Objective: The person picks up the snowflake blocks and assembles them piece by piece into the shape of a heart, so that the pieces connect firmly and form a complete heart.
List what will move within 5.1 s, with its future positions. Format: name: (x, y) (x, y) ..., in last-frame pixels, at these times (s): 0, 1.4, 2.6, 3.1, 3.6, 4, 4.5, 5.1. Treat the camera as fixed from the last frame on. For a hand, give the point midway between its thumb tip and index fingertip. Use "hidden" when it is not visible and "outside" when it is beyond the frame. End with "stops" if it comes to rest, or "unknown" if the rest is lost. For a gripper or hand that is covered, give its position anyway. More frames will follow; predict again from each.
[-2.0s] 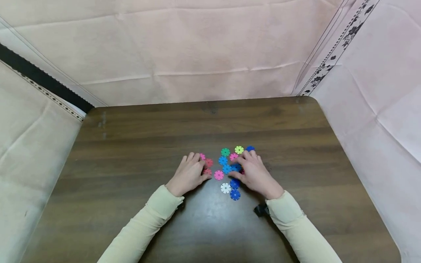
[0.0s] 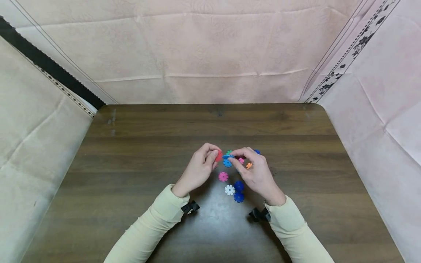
red snowflake block: (219, 156) (221, 152) (215, 147) (213, 146) (216, 148) (217, 148) (219, 154) (221, 155)
light blue snowflake block: (228, 156) (226, 154) (223, 152) (217, 155) (216, 157) (217, 158) (218, 164) (219, 166)
pink snowflake block: (223, 176) (223, 176) (222, 175) (225, 164) (225, 150) (225, 151) (226, 153) (227, 155)
right hand: (228, 160) (226, 157) (219, 176) (222, 169) (224, 154) (224, 153) (226, 156) (227, 157)

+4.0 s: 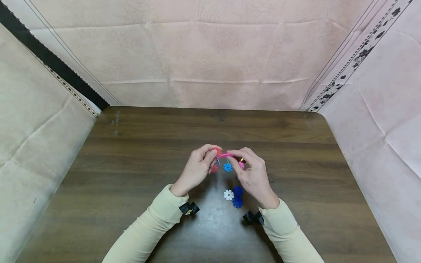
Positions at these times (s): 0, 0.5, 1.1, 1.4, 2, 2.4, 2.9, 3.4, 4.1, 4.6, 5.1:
red snowflake block: (218, 152) (221, 158) (222, 159) (224, 160) (228, 160) (227, 160) (228, 160) (228, 162) (224, 161) stops
light blue snowflake block: (218, 161) (219, 167) (220, 169) (223, 170) (227, 171) (225, 170) (227, 171) (231, 171) (233, 161) (230, 160) (232, 162)
pink snowflake block: (226, 155) (228, 157) (229, 159) (231, 158) (234, 157) (233, 160) (231, 160) (232, 157) (222, 157) (218, 156) (221, 159)
pink snowflake block: (252, 181) (252, 181) (252, 181) (252, 181) (252, 181) (252, 181) (252, 181) (252, 181) (251, 184) (249, 160) (243, 158)
left hand: (219, 151) (221, 157) (224, 159) (226, 160) (230, 158) (228, 159) (230, 161) (227, 160) (228, 160) (229, 160) (235, 162)
right hand: (225, 157) (227, 159) (229, 161) (230, 161) (233, 159) (232, 161) (234, 160) (242, 182) (248, 188) (245, 162) (239, 158)

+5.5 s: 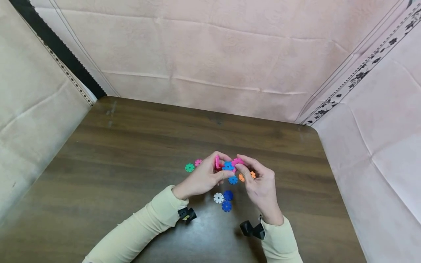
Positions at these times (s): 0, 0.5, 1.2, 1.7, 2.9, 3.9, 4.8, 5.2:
red snowflake block: (220, 166) (221, 165) (224, 164) (222, 166) (212, 166) (212, 177) (214, 176) (211, 174)
light blue snowflake block: (228, 167) (229, 166) (232, 165) (230, 166) (219, 165) (220, 173) (222, 172) (219, 169)
pink snowflake block: (217, 161) (217, 161) (219, 161) (218, 161) (208, 163) (207, 164) (205, 162) (204, 162)
pink snowflake block: (237, 161) (238, 162) (240, 161) (237, 163) (229, 167) (228, 169) (229, 167) (226, 162)
yellow-green snowflake block: hidden hidden hidden hidden (253, 184) (237, 167) (238, 163) (234, 158)
left hand: (231, 168) (232, 167) (234, 165) (233, 166) (229, 168) (227, 168) (228, 165) (224, 160)
right hand: (235, 162) (236, 163) (241, 162) (238, 163) (249, 186) (236, 167) (238, 161) (245, 175)

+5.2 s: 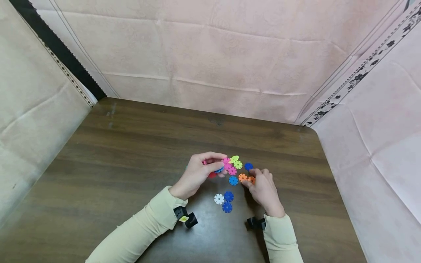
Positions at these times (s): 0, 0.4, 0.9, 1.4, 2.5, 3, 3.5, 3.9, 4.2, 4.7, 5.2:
red snowflake block: (212, 175) (212, 176) (211, 178) (213, 182) (213, 183) (214, 183) (215, 181) (217, 169) (218, 152) (216, 141) (214, 149)
light blue snowflake block: (220, 169) (220, 171) (218, 173) (220, 177) (220, 179) (221, 178) (222, 177) (225, 167) (225, 155) (218, 150) (222, 153)
pink snowflake block: (205, 163) hidden hidden hidden hidden (211, 178) (211, 174) (215, 163) (219, 144) (225, 140) (217, 141)
pink snowflake block: (226, 163) (227, 165) (224, 169) (228, 172) (228, 173) (228, 173) (229, 171) (234, 164) (233, 156) (221, 158) (231, 155)
yellow-green snowflake block: (234, 159) (232, 159) (231, 162) (235, 166) (235, 168) (235, 167) (236, 166) (242, 161) (242, 158) (224, 166) (239, 158)
orange snowflake block: (252, 180) (253, 179) (250, 166) (244, 160) (240, 162) (240, 161) (242, 160) (249, 158) (250, 159) (227, 174) (248, 159)
left hand: (225, 161) (225, 159) (226, 162) (228, 167) (231, 167) (229, 164) (228, 162) (222, 157) (215, 150) (215, 146) (215, 153)
right hand: (245, 176) (249, 179) (247, 165) (242, 157) (240, 159) (241, 158) (244, 157) (252, 154) (252, 158) (227, 171) (248, 155)

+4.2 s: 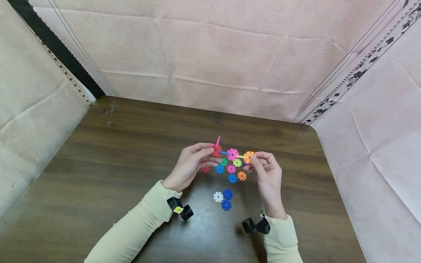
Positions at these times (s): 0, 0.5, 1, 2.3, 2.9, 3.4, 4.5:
red snowflake block: (216, 150) (215, 139) (213, 147) (221, 174) (211, 185) (208, 185) (210, 166)
light blue snowflake block: (224, 153) (217, 148) (221, 151) (228, 169) (218, 180) (213, 178) (207, 157)
pink snowflake block: (218, 142) (224, 138) (216, 139) (218, 170) (210, 176) (203, 181) (202, 169)
pink snowflake block: (232, 154) (220, 156) (230, 153) (236, 164) (224, 175) (218, 171) (204, 150)
yellow-green snowflake block: (241, 156) (222, 164) (238, 156) (243, 159) (230, 168) (224, 164) (200, 143)
orange snowflake block: (249, 157) (226, 172) (247, 157) (250, 153) (235, 160) (227, 156) (196, 137)
orange snowflake block: (241, 175) (241, 175) (241, 175) (241, 175) (241, 175) (241, 175) (239, 167)
left hand: (214, 148) (214, 144) (214, 151) (225, 156) (232, 163) (225, 159) (199, 140)
right hand: (251, 156) (226, 169) (246, 153) (246, 154) (235, 157) (245, 171) (233, 170)

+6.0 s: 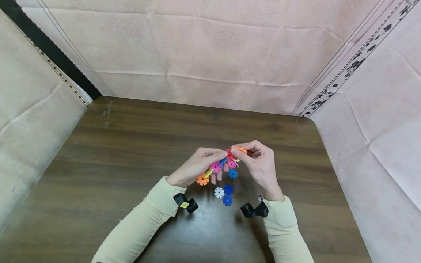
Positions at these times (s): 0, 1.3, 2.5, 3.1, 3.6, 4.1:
red snowflake block: (229, 154) (219, 144) (206, 135) (216, 167) stops
light blue snowflake block: (223, 161) (215, 152) (213, 141) (224, 163) stops
pink snowflake block: (234, 157) (224, 148) (212, 129) (213, 161) hidden hidden
pink snowflake block: (216, 167) (211, 160) (221, 146) (231, 157) stops
yellow-green snowflake block: (209, 172) (207, 169) (228, 152) (239, 153) (235, 155) (238, 153)
orange snowflake block: (203, 179) (204, 178) (233, 160) (249, 145) (243, 147) (247, 146)
orange snowflake block: (241, 150) (234, 152) (217, 122) (206, 149) stops
left hand: (226, 158) (220, 144) (208, 136) (226, 155) stops

